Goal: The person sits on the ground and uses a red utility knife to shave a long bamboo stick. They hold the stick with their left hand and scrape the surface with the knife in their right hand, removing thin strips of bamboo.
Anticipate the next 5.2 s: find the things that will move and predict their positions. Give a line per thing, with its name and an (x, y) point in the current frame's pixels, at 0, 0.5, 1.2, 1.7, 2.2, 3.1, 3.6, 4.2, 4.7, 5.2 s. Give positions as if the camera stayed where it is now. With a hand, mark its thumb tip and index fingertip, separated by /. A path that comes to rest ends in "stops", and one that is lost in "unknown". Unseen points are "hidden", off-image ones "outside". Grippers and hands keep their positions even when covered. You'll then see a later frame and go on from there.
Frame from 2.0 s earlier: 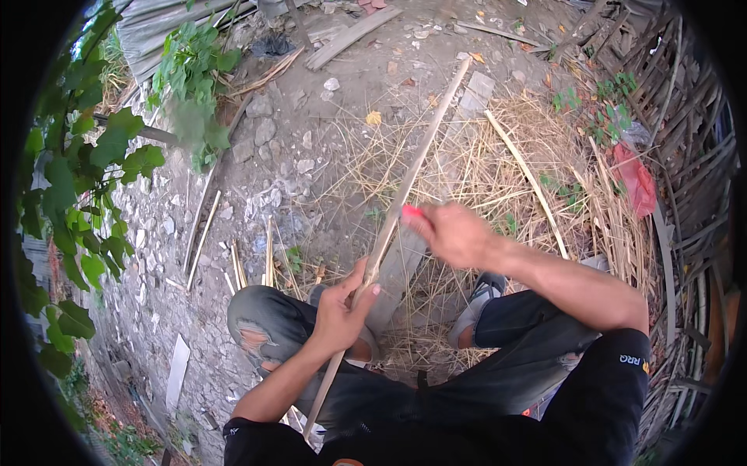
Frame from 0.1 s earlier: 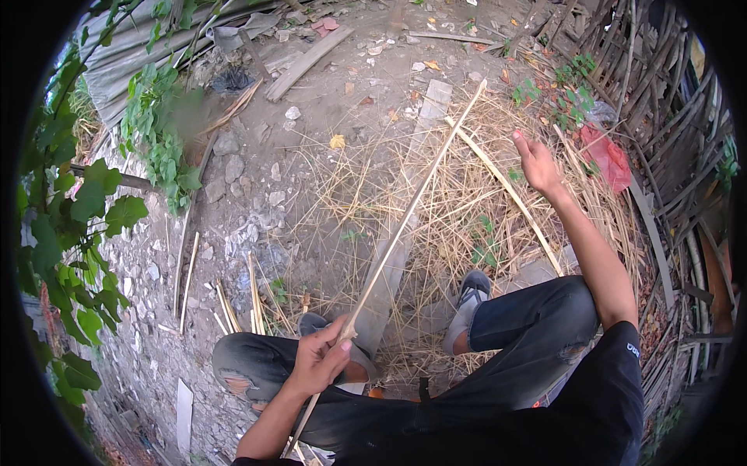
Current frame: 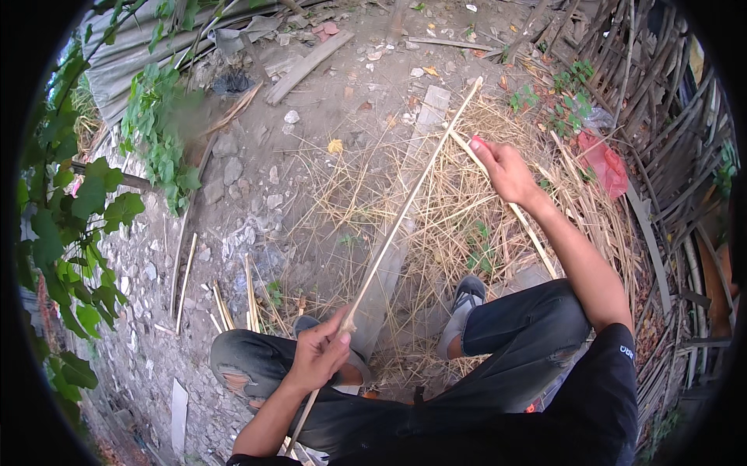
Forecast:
long bamboo stick: (375, 269) (346, 256) (366, 260) (374, 282) (398, 280) (361, 286) (342, 286) (349, 288) (354, 296) (349, 303)
red utility knife: (480, 142) (368, 277) (392, 235) (473, 137) (518, 174) (391, 228) (367, 258) (376, 260) (427, 165) (415, 181)
left hand: (346, 336)/(351, 306) (333, 305)/(340, 279) (345, 316)/(354, 292) (339, 343)/(350, 319) (343, 346)/(362, 330) (352, 313)/(360, 280) (342, 306)/(341, 276) (342, 313)/(347, 283) (345, 319)/(354, 292) (338, 326)/(345, 299)
right hand: (473, 143)/(485, 170) (359, 290)/(382, 281) (383, 240)/(403, 249) (473, 127)/(476, 159) (515, 120)/(502, 136) (369, 241)/(392, 248) (362, 270)/(385, 260) (371, 271)/(390, 260) (419, 165)/(436, 178) (407, 186)/(427, 196)

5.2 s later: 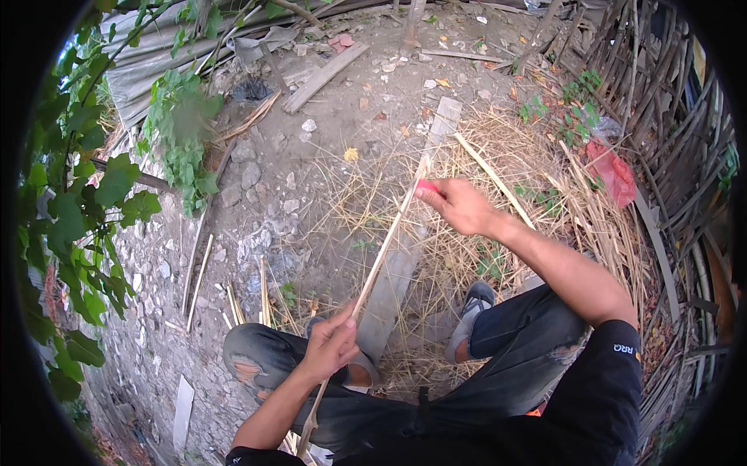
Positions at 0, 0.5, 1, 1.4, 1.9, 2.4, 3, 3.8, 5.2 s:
red utility knife: (427, 186) (507, 143) (420, 214) (408, 195) (391, 245) (370, 278) (418, 170) (387, 266) (433, 168)
left hand: (351, 322)/(359, 297) (359, 327)/(367, 301) (367, 319)/(359, 290) (362, 322)/(353, 297) (362, 316)/(353, 286) (357, 313)/(350, 283) (359, 324)/(358, 295) (362, 308)/(347, 278) (364, 330)/(355, 302)
right hand: (420, 190)/(439, 201) (486, 146)/(503, 151) (412, 220)/(431, 231) (403, 195)/(418, 212) (389, 253)/(404, 256) (366, 282)/(385, 276) (411, 174)/(423, 188) (379, 276)/(398, 275) (418, 175)/(435, 201)

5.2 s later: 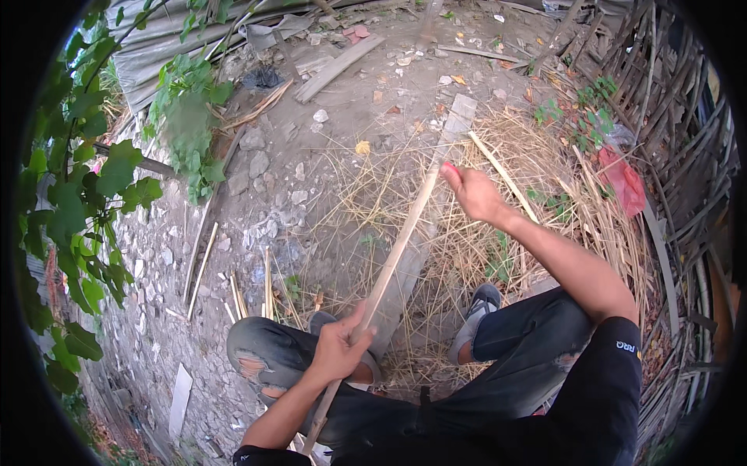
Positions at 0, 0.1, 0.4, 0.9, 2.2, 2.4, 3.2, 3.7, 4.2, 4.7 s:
long bamboo stick: (371, 306) (374, 306) (377, 293) (379, 290) (400, 275) (419, 274) (384, 258) (388, 269) (380, 257) (417, 277)
red utility knife: (449, 168) (459, 161) (494, 154) (495, 150) (464, 178) (496, 168) (415, 235) (412, 209) (389, 294) (495, 133)
left hand: (371, 330)/(363, 300) (372, 332)/(365, 303) (371, 322)/(374, 294) (376, 321)/(378, 292) (378, 324)/(396, 313) (388, 340)/(403, 322) (367, 308)/(382, 309) (364, 319)/(378, 332) (354, 307)/(371, 329) (366, 337)/(373, 361)
right hand: (435, 174)/(450, 201) (457, 156)/(469, 184) (480, 154)/(478, 174) (463, 158)/(474, 133) (436, 160)/(447, 181) (477, 133)/(478, 147) (396, 246)/(417, 249) (407, 212)/(427, 229) (383, 303)/(402, 292) (493, 128)/(498, 159)

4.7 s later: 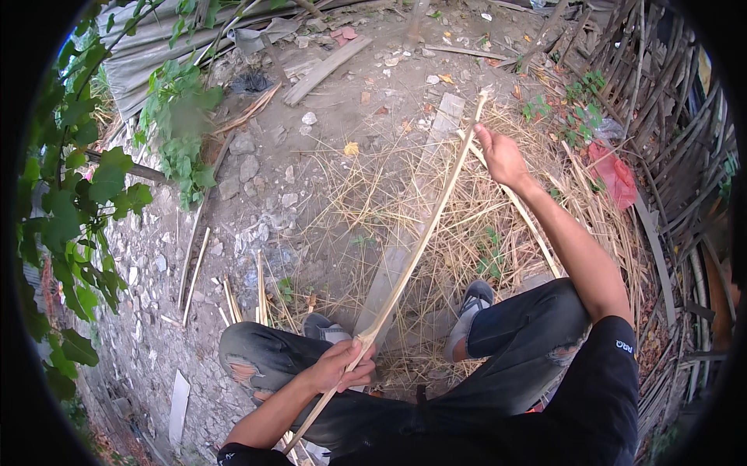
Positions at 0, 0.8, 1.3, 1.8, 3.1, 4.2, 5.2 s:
long bamboo stick: (405, 276) (419, 266) (419, 278) (413, 281) (399, 294) (403, 297) (415, 292)
red utility knife: (480, 130) (496, 136) (525, 126) (551, 128) (502, 141) (508, 155) (529, 145)
left hand: (357, 338)/(365, 361) (383, 362)/(392, 337) (381, 363)/(390, 331) (383, 359)/(383, 319) (365, 365)/(363, 327) (367, 365)/(370, 325) (364, 372)/(369, 336)
right hand: (477, 125)/(484, 156) (475, 134)/(479, 151) (502, 118)/(503, 125) (533, 118)/(535, 135) (498, 140)/(506, 152) (502, 159)/(515, 172) (512, 148)/(522, 142)

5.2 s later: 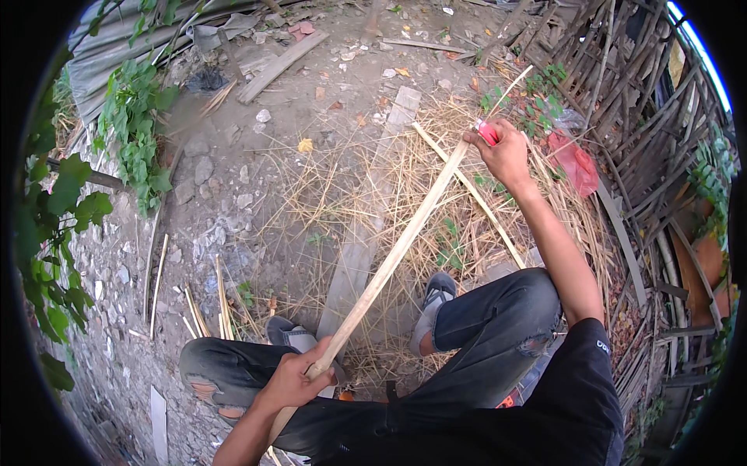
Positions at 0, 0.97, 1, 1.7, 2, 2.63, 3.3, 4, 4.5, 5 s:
long bamboo stick: (373, 289) (371, 290) (371, 290) (343, 284) (326, 269) (327, 266) (336, 269) (346, 269) (370, 296) (382, 308)
red utility knife: (487, 134) (494, 137) (492, 138) (387, 201) (338, 292) (332, 284) (338, 306) (351, 289) (452, 139) (517, 136)
left hand: (330, 374)/(331, 337) (329, 372)/(329, 338) (329, 372)/(329, 338) (321, 348)/(336, 319) (319, 318)/(332, 299) (321, 313)/(336, 290) (321, 324)/(325, 291) (326, 341)/(332, 304) (330, 368)/(341, 334) (332, 390)/(340, 357)
right hand: (469, 137)/(479, 131) (472, 136)/(475, 143) (470, 137)/(472, 142) (380, 213)/(390, 211) (339, 303)/(349, 290) (332, 293)/(351, 287) (336, 315)/(351, 304) (348, 295)/(369, 288) (443, 134)/(453, 159) (509, 129)/(513, 144)

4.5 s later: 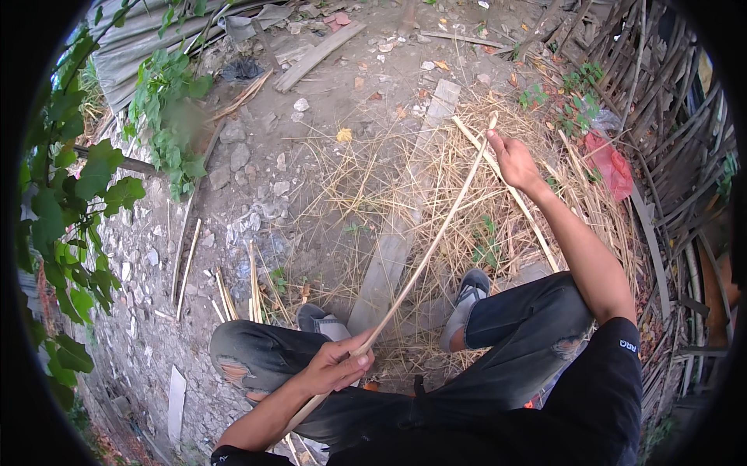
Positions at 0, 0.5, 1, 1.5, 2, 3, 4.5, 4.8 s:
long bamboo stick: (407, 289) (418, 302) (382, 256) (366, 252) (402, 279) (409, 277) (394, 266) (358, 255)
red utility knife: (493, 135) (556, 135) (444, 174) (382, 260) (519, 124) (552, 119) (570, 110) (490, 198)
left hand: (362, 360)/(375, 326) (360, 382)/(372, 349) (352, 329)/(360, 299) (353, 315)/(355, 284) (370, 353)/(374, 323) (344, 379)/(352, 350) (378, 314)/(382, 281) (348, 285)/(360, 253)
right hand: (484, 130)/(493, 155) (548, 128)/(551, 142) (441, 178)/(453, 194) (379, 273)/(402, 264) (517, 121)/(519, 152) (541, 113)/(536, 138) (543, 101)/(540, 116) (494, 212)/(501, 195)

